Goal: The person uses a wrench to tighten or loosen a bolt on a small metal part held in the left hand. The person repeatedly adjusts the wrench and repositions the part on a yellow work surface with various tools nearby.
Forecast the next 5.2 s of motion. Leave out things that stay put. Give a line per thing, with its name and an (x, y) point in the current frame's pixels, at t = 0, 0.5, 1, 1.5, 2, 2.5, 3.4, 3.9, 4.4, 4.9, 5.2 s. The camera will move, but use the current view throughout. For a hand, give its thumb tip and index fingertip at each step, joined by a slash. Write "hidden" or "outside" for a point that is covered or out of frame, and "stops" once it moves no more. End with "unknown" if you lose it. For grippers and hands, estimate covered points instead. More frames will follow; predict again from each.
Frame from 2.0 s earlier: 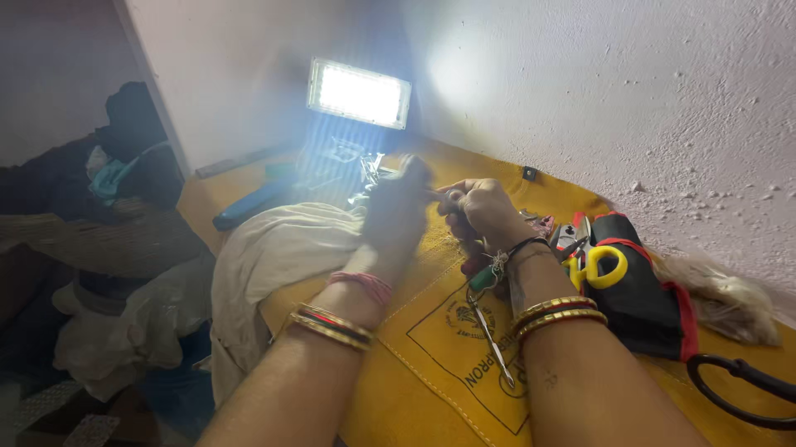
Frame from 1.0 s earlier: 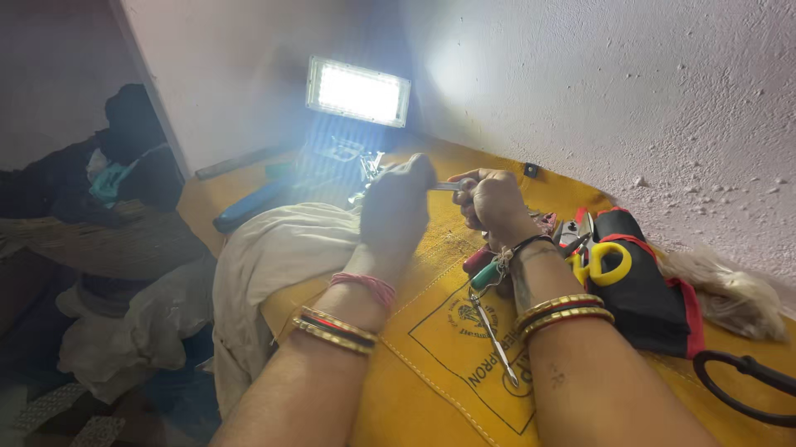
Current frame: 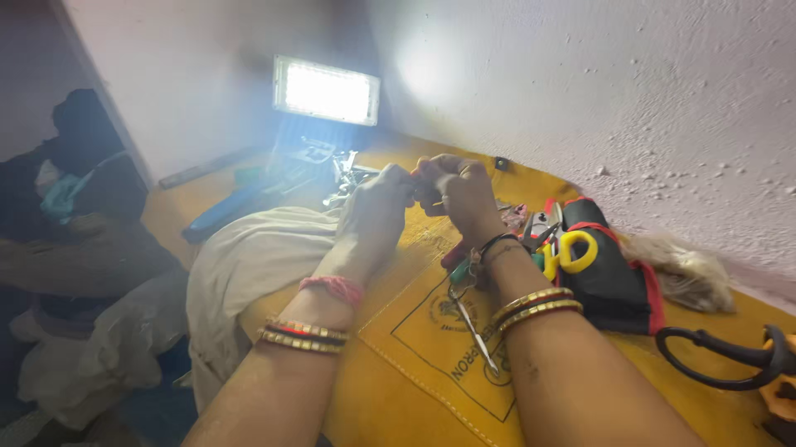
small silver open-end wrench: (417, 183) (403, 183) (409, 194) (429, 184) (443, 190) (444, 193) (436, 168) (443, 180) (432, 179) (420, 177) (413, 176)
beige cloth rag: (249, 261) (249, 261) (249, 261) (237, 257) (305, 232) (320, 230) (316, 202) (317, 211) (253, 222) stops
left hand: (402, 196)/(408, 189) (392, 188)/(403, 199) (391, 198)/(394, 194) (404, 233)/(385, 221) (416, 160)/(415, 176) (431, 179)/(435, 199) (416, 147)/(428, 140) (422, 158)/(433, 159) (437, 182)/(447, 176) (426, 147)/(427, 147) (403, 145)/(402, 135)
right hand: (425, 159)/(416, 175) (406, 179)/(417, 174) (408, 193)/(414, 200) (430, 186)/(434, 178) (443, 194)/(450, 197) (440, 199)/(449, 197) (439, 180)/(451, 192) (451, 183)/(457, 184) (435, 177)/(439, 172) (427, 166)/(432, 167) (432, 159)/(437, 165)

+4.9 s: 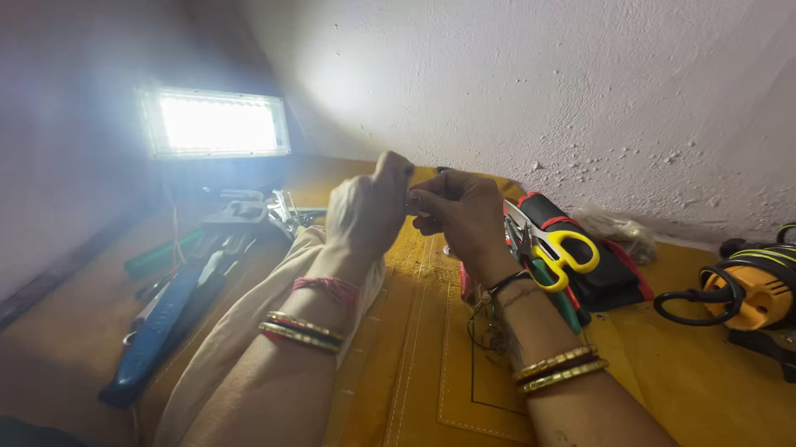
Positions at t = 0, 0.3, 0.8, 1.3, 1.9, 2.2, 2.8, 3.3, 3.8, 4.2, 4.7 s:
small silver open-end wrench: (401, 205) (396, 206) (389, 201) (422, 201) (408, 207) (369, 220) (404, 177) (453, 183) (432, 167) (176, 174) hidden
beige cloth rag: (261, 310) (261, 310) (261, 310) (261, 310) (261, 310) (261, 310) (261, 310) (261, 310) (261, 310) (200, 421) (204, 425)
left hand: (401, 172)/(396, 171) (372, 173)/(367, 163) (338, 152)/(342, 151) (388, 170)/(384, 176) (384, 174)/(380, 175) (330, 151)/(329, 147) (404, 177)/(411, 193) (442, 199)/(436, 226) (401, 179)/(391, 177) (164, 203)/(164, 183) (151, 266)/(151, 245)
right hand: (416, 194)/(416, 194) (420, 186)/(421, 190) (422, 181)/(420, 187) (445, 181)/(446, 174) (434, 191)/(427, 182) (386, 235)/(385, 242) (408, 212)/(427, 192) (475, 179)/(465, 174) (460, 159)/(445, 163) (273, 282)/(281, 239) (310, 264)/(325, 255)

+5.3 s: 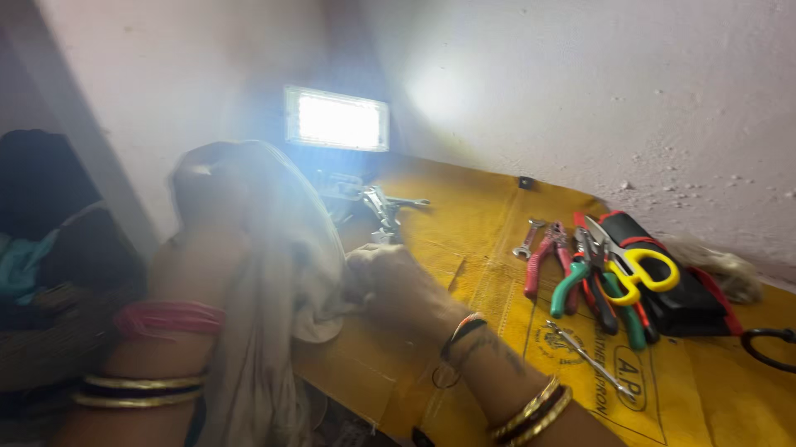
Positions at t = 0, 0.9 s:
beige cloth rag: (274, 273) (279, 297)
red-handled pliers: (549, 255) (494, 224)
left hand: (364, 251)/(368, 244) (378, 249)/(386, 244)
right hand: (354, 289)/(340, 273) (500, 206)/(513, 195)

